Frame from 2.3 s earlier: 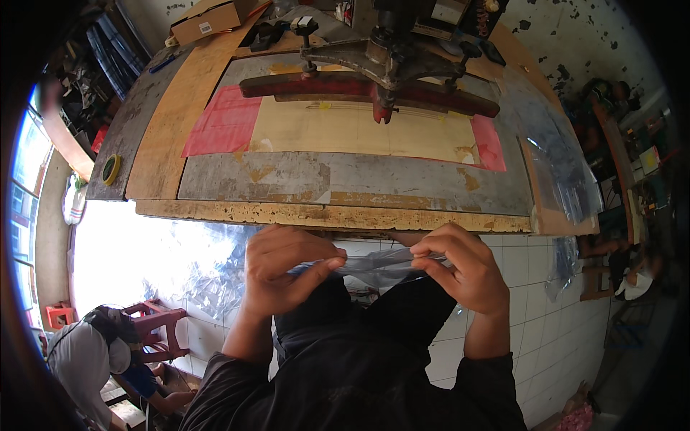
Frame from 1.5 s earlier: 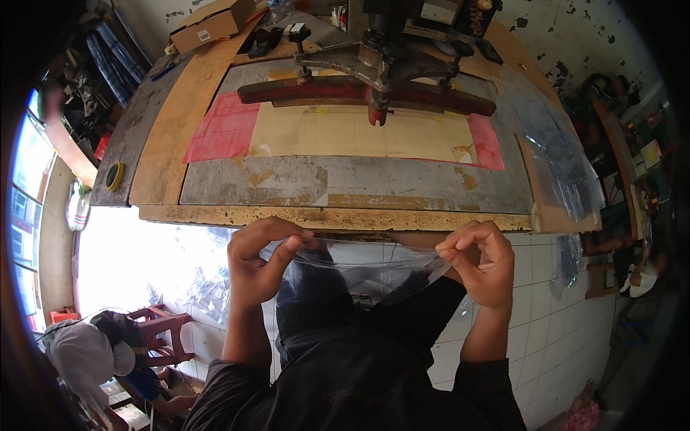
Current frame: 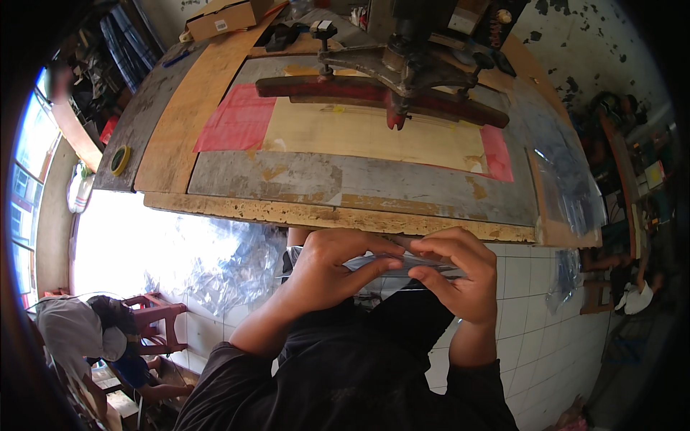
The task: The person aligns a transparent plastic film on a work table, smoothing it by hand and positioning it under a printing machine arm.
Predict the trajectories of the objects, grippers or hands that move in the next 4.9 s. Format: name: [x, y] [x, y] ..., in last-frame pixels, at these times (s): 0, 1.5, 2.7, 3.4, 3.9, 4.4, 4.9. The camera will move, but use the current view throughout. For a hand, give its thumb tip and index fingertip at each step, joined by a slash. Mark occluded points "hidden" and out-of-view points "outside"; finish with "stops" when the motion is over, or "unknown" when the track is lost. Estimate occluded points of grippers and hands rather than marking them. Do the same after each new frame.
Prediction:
transparent plastic film sheet: [397, 274] [383, 218] [383, 222] [387, 223] stops
left hand: [395, 266]/[395, 250] [365, 225]/[369, 184] [375, 226]/[372, 185] [378, 221]/[373, 182] [375, 216]/[371, 178] unknown
right hand: [411, 267]/[423, 248] [466, 201]/[458, 185] unknown

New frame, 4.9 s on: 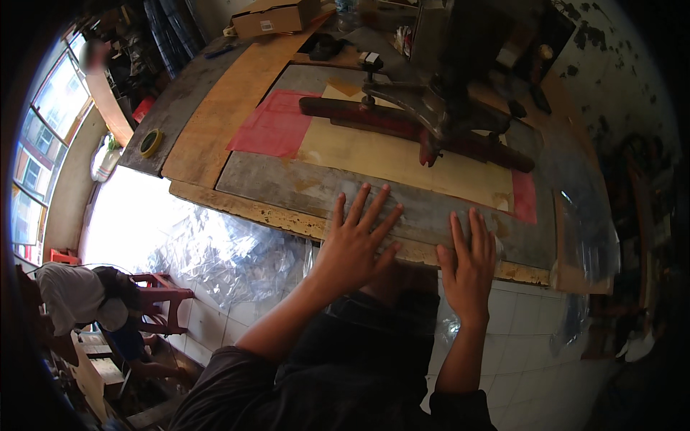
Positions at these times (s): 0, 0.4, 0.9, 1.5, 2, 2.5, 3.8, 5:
transparent plastic film sheet: [410, 250] [407, 254] [410, 252] [407, 251] [409, 251] [410, 252] [400, 253] [358, 368]
right hand: [441, 247]/[455, 216] [436, 246]/[453, 214] [436, 249]/[457, 216] [439, 259]/[466, 220] [436, 260]/[457, 220] [427, 267]/[436, 227] [476, 287]/[496, 256] [490, 411]/[510, 386]

